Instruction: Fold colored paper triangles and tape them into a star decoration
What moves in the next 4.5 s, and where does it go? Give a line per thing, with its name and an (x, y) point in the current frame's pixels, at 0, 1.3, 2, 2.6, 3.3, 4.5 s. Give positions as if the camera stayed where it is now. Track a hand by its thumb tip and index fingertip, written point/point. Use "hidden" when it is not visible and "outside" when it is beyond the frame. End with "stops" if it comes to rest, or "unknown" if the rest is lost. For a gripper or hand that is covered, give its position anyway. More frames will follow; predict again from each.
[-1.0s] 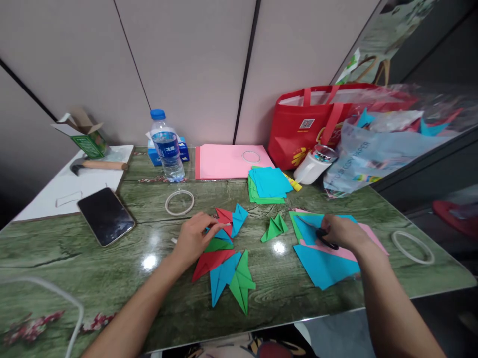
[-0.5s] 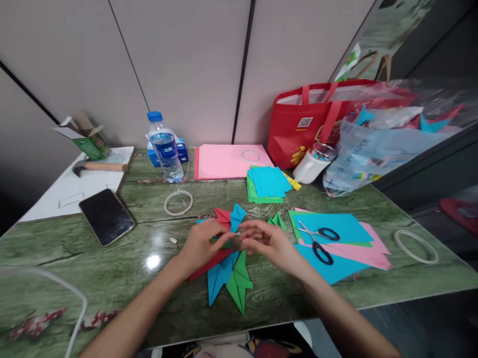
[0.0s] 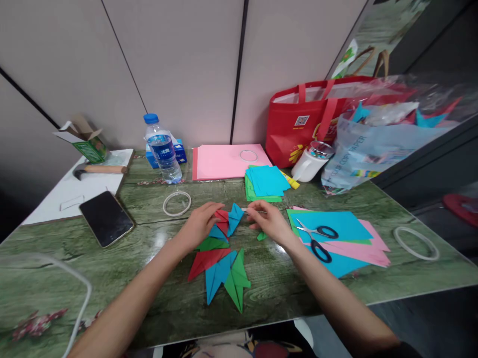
multicolored partial paper star: (217, 258) (215, 257) (211, 256) (206, 257) stops
small white strip of tape: (244, 210) (229, 215) (225, 219) (221, 223) hidden hidden
left hand: (218, 218)/(227, 209) (216, 222)/(225, 219) (217, 222)/(217, 220) (219, 225)/(216, 223) (217, 225)/(220, 227) (213, 226)/(217, 224)
right hand: (246, 209)/(248, 209) (228, 216)/(233, 216) (223, 220)/(227, 220) (223, 224)/(223, 224) (221, 226)/(220, 227) (222, 227)/(216, 230)

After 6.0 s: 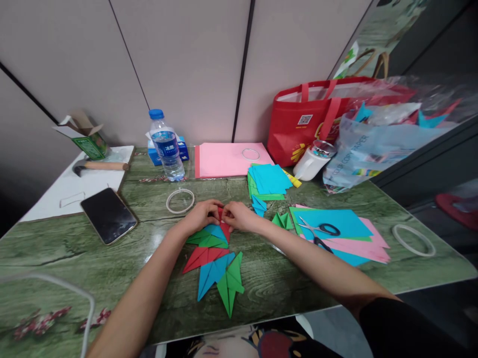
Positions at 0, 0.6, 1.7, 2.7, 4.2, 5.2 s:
blue folded paper triangle: (259, 207) (259, 207) (259, 207) (259, 207) (241, 220) (239, 223)
left hand: (218, 222)/(218, 223) (218, 222)/(217, 223) (218, 223)/(218, 223) (223, 218)/(225, 215) (227, 211)/(228, 214) (229, 211)/(228, 214)
right hand: (225, 219)/(224, 224) (221, 221)/(222, 220) (223, 222)/(224, 221) (264, 228)/(265, 237) (241, 221)/(244, 211) (242, 225)/(243, 220)

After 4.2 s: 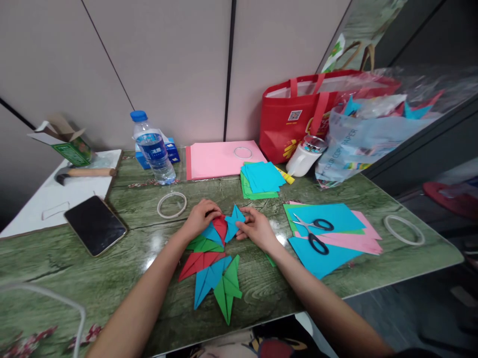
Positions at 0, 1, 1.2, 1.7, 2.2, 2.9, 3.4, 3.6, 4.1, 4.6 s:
left hand: (221, 213)/(221, 217) (222, 214)/(222, 217) (223, 215)/(222, 219) (224, 216)/(223, 217) (224, 218)/(226, 221) (217, 225)/(228, 222) (218, 226)/(229, 225) (220, 229)/(228, 226) (221, 229)/(228, 226) (225, 236)/(228, 228)
right hand: (235, 223)/(238, 212) (236, 227)/(237, 222) (237, 228)/(237, 223) (237, 229)/(237, 225) (237, 229)/(239, 226) (238, 235)/(241, 230) (235, 233)/(238, 229) stops

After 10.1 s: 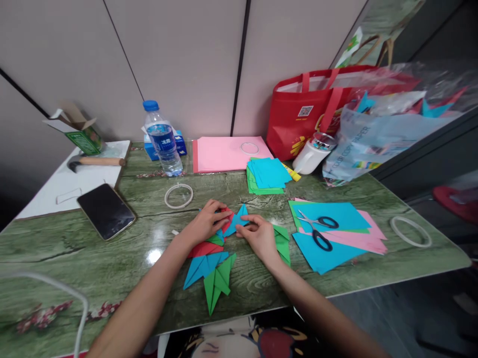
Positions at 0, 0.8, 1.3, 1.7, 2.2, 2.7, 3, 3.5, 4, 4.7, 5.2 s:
multicolored partial paper star: (206, 251) (206, 250) (206, 252) (206, 252) (206, 252) (207, 253) (207, 254) (208, 253) (208, 251) (217, 248) (224, 244)
blue folded paper triangle: (237, 221) (236, 220) (236, 220) (235, 219) (234, 219) (234, 220) (234, 221) (239, 219) (242, 219) (233, 207) (221, 206)
left hand: (227, 221)/(233, 216) (231, 220)/(234, 217) (228, 218)/(235, 215) (228, 219)/(235, 215) (228, 220)/(236, 214) (232, 226)/(235, 215) (232, 226)/(234, 216) (231, 226)/(236, 217) (229, 214)/(238, 204) (206, 221)/(210, 211) (207, 217)/(208, 207)
right hand: (235, 224)/(240, 220) (236, 223)/(239, 220) (245, 230)/(233, 223) (242, 230)/(231, 225) (241, 231)/(232, 225) (239, 229)/(232, 220) (238, 230)/(233, 216) (266, 225)/(260, 214) (228, 302)/(212, 295) (255, 270)/(241, 259) (260, 252)/(249, 237)

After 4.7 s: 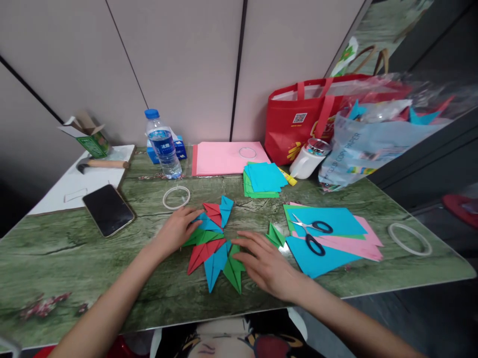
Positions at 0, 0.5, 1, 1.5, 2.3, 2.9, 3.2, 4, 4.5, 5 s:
black-handled scissors: (309, 233) (309, 233) (309, 233) (309, 233) (309, 233) (309, 233) (309, 233) (308, 233) (311, 221) (227, 211)
small white tape roll: (176, 198) (176, 198) (176, 198) (176, 198) (176, 198) (177, 198) (174, 186) (195, 196) (192, 198) (203, 200)
multicolored partial paper star: (209, 249) (216, 245) (217, 243) (217, 243) (217, 236) (214, 245) stops
blue folded paper triangle: (226, 209) (215, 207) (214, 204) (215, 204) (212, 205) stops
green folded paper triangle: (276, 236) (276, 236) (276, 236) (276, 236) (276, 236) (273, 233) (263, 218) (240, 208) (240, 208) hidden
left hand: (200, 222)/(205, 212) (200, 218)/(203, 209) (218, 230)/(221, 216) (219, 236)/(222, 220) (233, 278)/(237, 256) (171, 209)/(178, 206) (180, 194)/(175, 178) (196, 204)/(192, 184) (196, 207)/(187, 194) (203, 213)/(200, 208)
right hand: (243, 271)/(231, 260) (251, 254)/(240, 239) (249, 252)/(237, 235) (248, 250)/(235, 236) (227, 214)/(208, 210) (277, 240)/(275, 228) (264, 220)/(262, 209) (312, 236)/(309, 225) (314, 227)/(308, 211) (234, 218)/(222, 197)

